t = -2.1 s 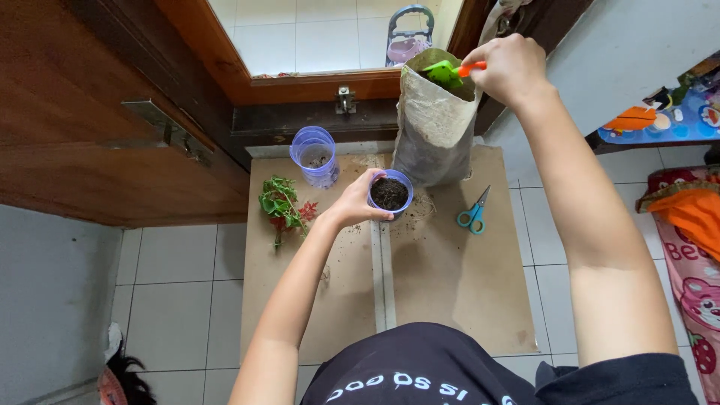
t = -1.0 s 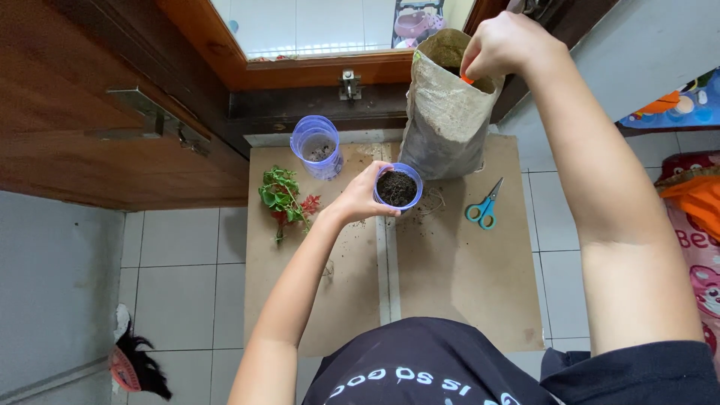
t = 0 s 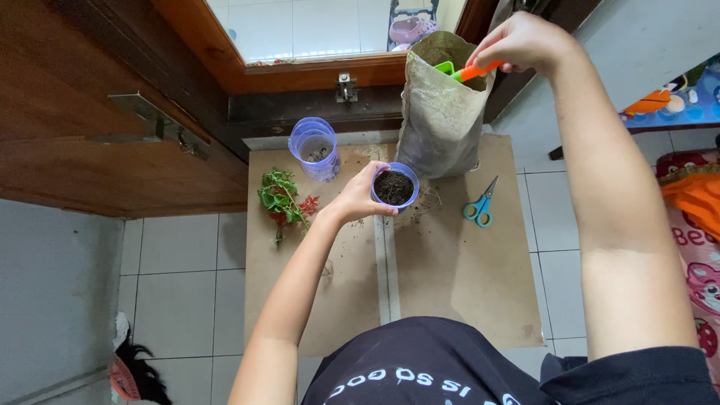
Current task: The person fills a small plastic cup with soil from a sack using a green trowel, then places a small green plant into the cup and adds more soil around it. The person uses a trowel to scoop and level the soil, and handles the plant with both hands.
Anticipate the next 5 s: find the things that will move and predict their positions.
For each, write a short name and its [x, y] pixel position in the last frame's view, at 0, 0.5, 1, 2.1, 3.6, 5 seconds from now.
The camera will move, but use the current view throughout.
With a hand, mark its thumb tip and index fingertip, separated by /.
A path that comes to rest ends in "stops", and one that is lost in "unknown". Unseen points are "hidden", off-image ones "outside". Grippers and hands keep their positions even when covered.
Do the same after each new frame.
green trowel with orange handle: [459, 74] [456, 77] [463, 81] [483, 56] [443, 98] [422, 172]
right hand: [479, 65]/[474, 62] [467, 75]/[465, 67] [474, 74]/[470, 69] [512, 53]/[505, 45] [471, 96]/[464, 90] [444, 179]/[437, 168]

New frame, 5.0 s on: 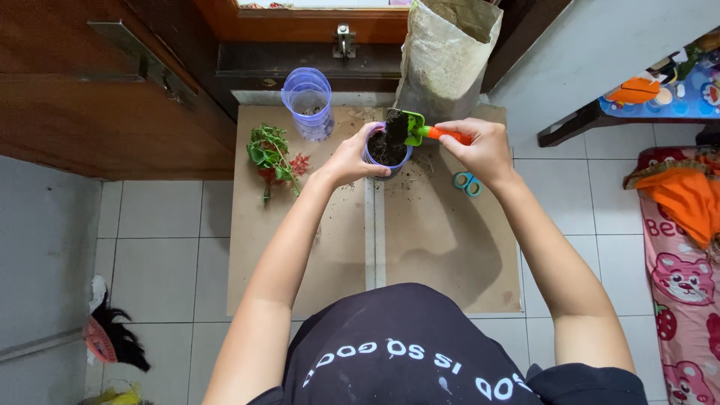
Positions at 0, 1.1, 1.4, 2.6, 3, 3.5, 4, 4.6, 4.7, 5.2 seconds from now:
green trowel with orange handle: [423, 130] [418, 133] [409, 141] [407, 143] [411, 137] [429, 131] [419, 138] [408, 169] [396, 180] [379, 195]
left hand: [390, 175]/[383, 127] [390, 175]/[382, 126] [390, 174]/[382, 126] [392, 174]/[383, 125] [393, 172]/[382, 123] [393, 169]/[376, 114] [390, 167]/[371, 116] [360, 155]/[351, 126] [344, 151]/[340, 129] [314, 169]/[310, 157]
right hand: [445, 140]/[438, 126] [443, 138]/[434, 133] [434, 142]/[425, 141] [430, 143]/[423, 144] [437, 142]/[428, 139] [445, 147]/[443, 134] [441, 148]/[433, 142] [420, 179]/[419, 171] [413, 185]/[409, 185] [397, 199]/[394, 199]

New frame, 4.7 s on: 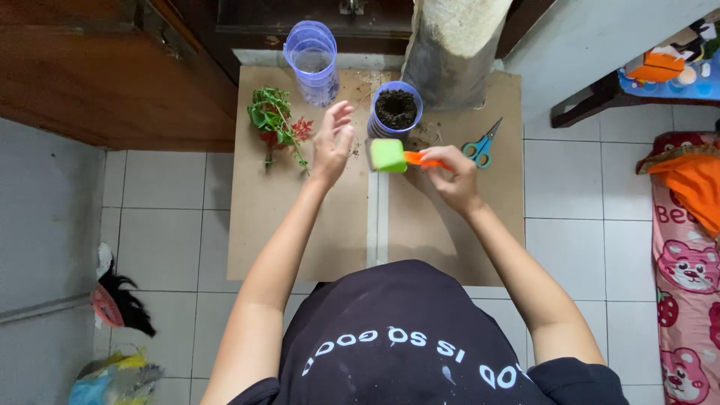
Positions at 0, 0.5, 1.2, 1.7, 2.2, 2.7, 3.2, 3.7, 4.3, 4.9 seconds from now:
green trowel with orange handle: [406, 158] [387, 173] [382, 174] [396, 179] stops
small green leafy plant: [274, 116] [274, 116] [274, 116] [274, 116] [259, 117] [260, 119] [248, 100] [277, 61] [377, 34] [424, 32]
left hand: [353, 124]/[349, 100] [320, 143]/[316, 130] [297, 152]/[293, 140] [259, 164]/[253, 152] [269, 169]/[269, 156] [275, 170]/[278, 157] [269, 156]/[272, 144] [293, 118]/[294, 109] [352, 85]/[357, 67] [387, 93]/[391, 80]
right hand: [424, 162]/[420, 163] [406, 178]/[402, 178] [386, 172]/[386, 171] [317, 156]/[315, 156] [287, 163]/[289, 159] [290, 168]/[285, 162] [288, 157]/[282, 149] [310, 124]/[297, 113] [381, 73]/[377, 62] [426, 68]/[423, 61]

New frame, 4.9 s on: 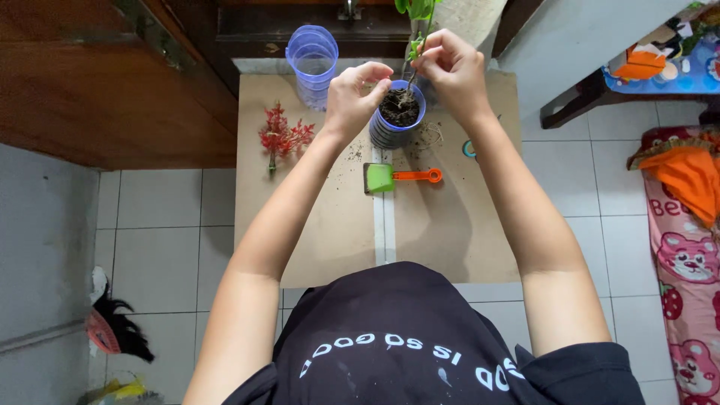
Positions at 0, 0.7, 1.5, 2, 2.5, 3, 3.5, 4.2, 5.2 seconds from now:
green trowel with orange handle: [397, 175] [397, 175] [397, 175] [397, 175] [397, 175] [397, 175] [397, 175] [397, 175] [415, 170]
small green leafy plant: [419, 27] [419, 37] [413, 42] [411, 45] [411, 48] [411, 48] [411, 46] [404, 48] [402, 55]
left hand: [386, 85]/[389, 72] [398, 91]/[400, 81] [406, 87]/[404, 78] [403, 93]/[400, 85] [401, 98]/[399, 90] [401, 100]/[397, 92] [398, 107]/[401, 88] [400, 102]/[400, 94] [399, 105]/[398, 97]
right hand: [423, 59]/[420, 52] [415, 80]/[414, 78] [411, 97]/[414, 94] [407, 100]/[412, 102] [405, 103]/[411, 105] [406, 106]/[411, 108] [410, 107]/[411, 107] [435, 128]/[435, 128] [438, 169]/[437, 162]

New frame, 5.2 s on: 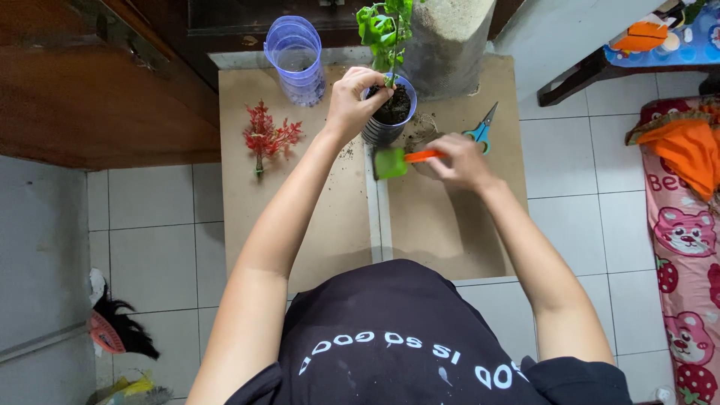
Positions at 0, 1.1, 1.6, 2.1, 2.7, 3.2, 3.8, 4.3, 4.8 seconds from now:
green trowel with orange handle: [408, 159] [427, 101] [427, 93] [471, 71] outside outside outside outside outside
small green leafy plant: [388, 37] [393, 33] [393, 32] [389, 25] [388, 10] [388, 9] [382, 18] stops
right hand: [431, 159]/[429, 151] [458, 92]/[449, 86] [457, 84]/[452, 79] [499, 71]/[490, 64] outside outside outside outside outside

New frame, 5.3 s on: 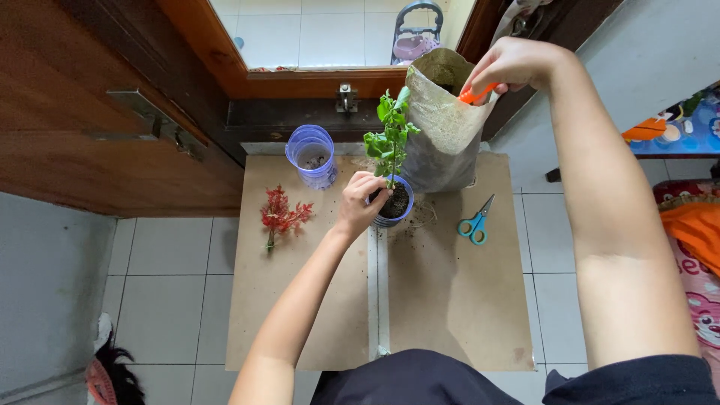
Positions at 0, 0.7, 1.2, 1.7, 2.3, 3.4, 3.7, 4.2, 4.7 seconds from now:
green trowel with orange handle: [468, 98] [467, 94] [482, 85] [499, 80] [480, 156] [424, 198] [420, 195] [411, 194] [425, 185]
left hand: [388, 191]/[387, 185] [388, 195]/[387, 188] [388, 195]/[387, 188] [387, 197]/[388, 189] [386, 197]/[385, 190] [384, 193]/[384, 186] [378, 196]/[386, 186] [369, 203]/[387, 181] [370, 202]/[386, 183]
right hand: [476, 94]/[471, 93] [492, 91]/[481, 84] [512, 86]/[499, 77] [535, 86]/[523, 73] [511, 162]/[500, 151] [443, 195]/[437, 191] [435, 187]/[431, 182] [426, 181]/[419, 176] [440, 186]/[439, 177]

